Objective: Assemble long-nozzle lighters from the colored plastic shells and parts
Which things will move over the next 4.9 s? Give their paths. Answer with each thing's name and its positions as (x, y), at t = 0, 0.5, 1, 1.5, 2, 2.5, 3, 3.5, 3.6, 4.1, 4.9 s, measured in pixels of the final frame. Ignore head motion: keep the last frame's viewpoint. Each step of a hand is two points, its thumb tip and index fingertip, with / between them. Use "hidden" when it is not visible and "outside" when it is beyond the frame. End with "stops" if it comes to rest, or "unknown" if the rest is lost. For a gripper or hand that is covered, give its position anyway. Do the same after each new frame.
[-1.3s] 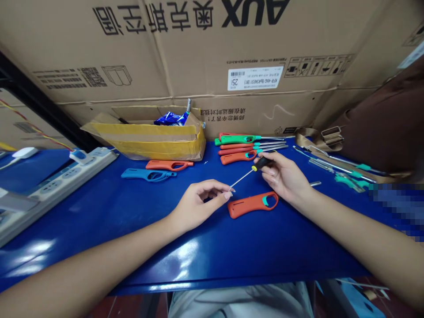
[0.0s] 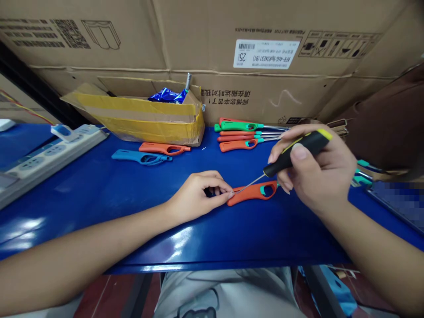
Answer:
orange long-nozzle lighter: (254, 192) (254, 192) (254, 192) (254, 192) (254, 192) (254, 192) (254, 193) (266, 188) (268, 186) (262, 186) (260, 187)
black and yellow screwdriver: (282, 163) (275, 170) (272, 171) (272, 173) (275, 170) (273, 168) (281, 158) (305, 143) (303, 144) (288, 157) (281, 162)
tiny screw: (233, 193) (234, 197) (234, 198) (234, 198) (234, 194) (236, 199) (243, 197) (264, 190) (265, 188) hidden hidden
left hand: (233, 195)/(235, 196) (235, 199)/(237, 200) (235, 200)/(237, 200) (235, 200)/(237, 201) (234, 198)/(236, 198) (235, 202)/(239, 201) (234, 211)/(242, 188) (248, 202)/(253, 186) (251, 202)/(255, 186) stops
right hand: (293, 146)/(287, 138) (285, 156)/(280, 153) (280, 158)/(275, 155) (279, 161)/(273, 157) (280, 163)/(276, 149) (275, 165)/(287, 135) (283, 155)/(289, 121) (296, 142)/(321, 97) (292, 142)/(314, 101) (274, 162)/(295, 125) (267, 168)/(283, 135)

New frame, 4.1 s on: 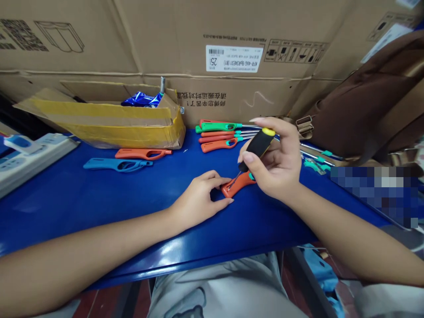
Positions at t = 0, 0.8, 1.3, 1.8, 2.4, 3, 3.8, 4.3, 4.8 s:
black and yellow screwdriver: (252, 153) (247, 158) (246, 159) (243, 158) (241, 156) (249, 161) (249, 158) (245, 159) (242, 160)
right hand: (242, 159)/(254, 124) (237, 165)/(246, 134) (235, 169)/(245, 134) (238, 169)/(237, 134) (237, 165)/(235, 129) (239, 164)/(239, 138) (244, 162)/(244, 135) (251, 161)/(236, 132) (244, 162)/(236, 135)

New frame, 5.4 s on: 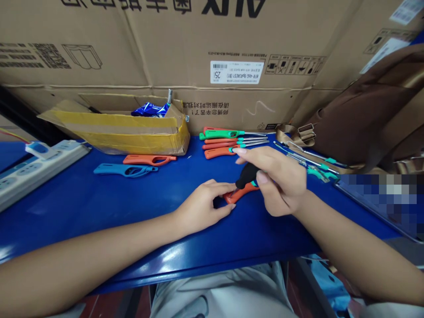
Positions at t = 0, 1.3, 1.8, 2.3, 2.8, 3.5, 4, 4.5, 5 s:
right hand: (255, 176)/(235, 155) (241, 175)/(235, 153) (240, 177)/(235, 155) (247, 173)/(232, 150) (247, 169)/(233, 149) (247, 175)/(233, 155) (248, 172)/(231, 150) (243, 179)/(230, 155) (232, 186)/(227, 165)

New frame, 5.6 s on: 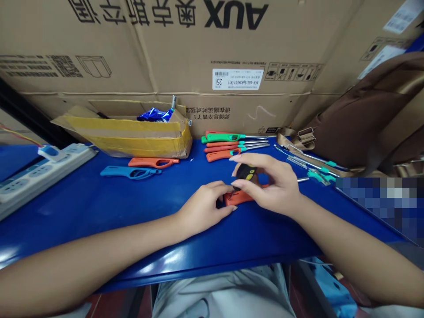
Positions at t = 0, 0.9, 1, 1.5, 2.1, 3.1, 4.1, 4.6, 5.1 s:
orange long-nozzle lighter: (244, 196) (239, 190) (242, 173) (234, 130) (232, 134) (238, 136) (225, 136) stops
black and yellow screwdriver: (244, 174) (295, 130) (296, 131) (280, 142) (273, 148) (268, 150) (272, 147) (283, 148) (282, 159)
left hand: (235, 207)/(237, 197) (224, 196)/(232, 196) (226, 178)/(234, 178) (221, 132)/(229, 131) (232, 140)/(232, 132) (234, 157)/(233, 136) (172, 184)/(172, 185) (151, 179)/(162, 172) (163, 178)/(180, 174)
right hand: (237, 179)/(235, 158) (299, 108)/(298, 116) (298, 110)/(296, 119) (276, 127)/(276, 132) (267, 132)/(270, 137) (263, 135)/(265, 139) (264, 150)/(263, 149) (273, 148)/(273, 151) (274, 161)/(272, 162)

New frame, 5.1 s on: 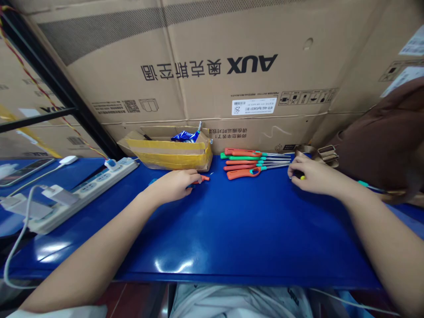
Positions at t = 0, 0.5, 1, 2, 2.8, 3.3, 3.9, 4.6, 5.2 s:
black and yellow screwdriver: (299, 176) (301, 182) (317, 195) (315, 186) stops
blue lighter shell half: hidden (206, 198) (201, 196) (229, 204) (247, 185) (246, 222) (249, 218) (249, 212) (249, 210)
blue lighter shell half: hidden hidden hidden hidden (245, 203) (239, 200) (240, 198) stops
left hand: (189, 187)/(202, 185) (209, 204)/(220, 194) (195, 200)/(199, 197) (199, 180)/(199, 179) (227, 199)/(228, 180) (229, 203)/(234, 192) (233, 208)/(237, 196) (232, 210)/(239, 206) (231, 207)/(239, 202)
right hand: (292, 177)/(291, 179) (300, 188)/(295, 181) (310, 190)/(305, 186) (249, 207)/(246, 207) (265, 178)/(263, 182) (268, 210)/(267, 213) (269, 212)/(275, 214) (260, 205)/(258, 204) (261, 205)/(259, 204)

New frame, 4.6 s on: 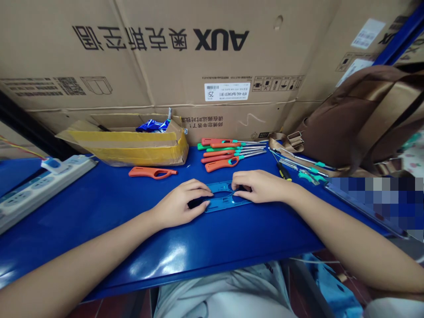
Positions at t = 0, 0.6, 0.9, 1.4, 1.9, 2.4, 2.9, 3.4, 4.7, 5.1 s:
metal nozzle tube with wire: hidden hidden hidden (302, 164) (302, 164) (261, 154) (238, 175) (239, 180) (248, 180) (250, 177)
left hand: (209, 203)/(217, 198) (208, 200)/(217, 194) (208, 199)/(217, 193) (211, 213)/(220, 198) (210, 208)/(220, 198) (209, 206)/(216, 196) (206, 197)/(208, 186) (204, 190)/(204, 176) (212, 189)/(220, 179) (217, 188)/(223, 181)
right hand: (237, 194)/(235, 194) (238, 194)/(237, 193) (242, 171)/(240, 171) (302, 165)/(294, 162) (299, 162)/(294, 159) (261, 157)/(259, 155) (241, 181)/(241, 179) (240, 186)/(242, 184) (247, 186)/(248, 187) (252, 183)/(251, 184)

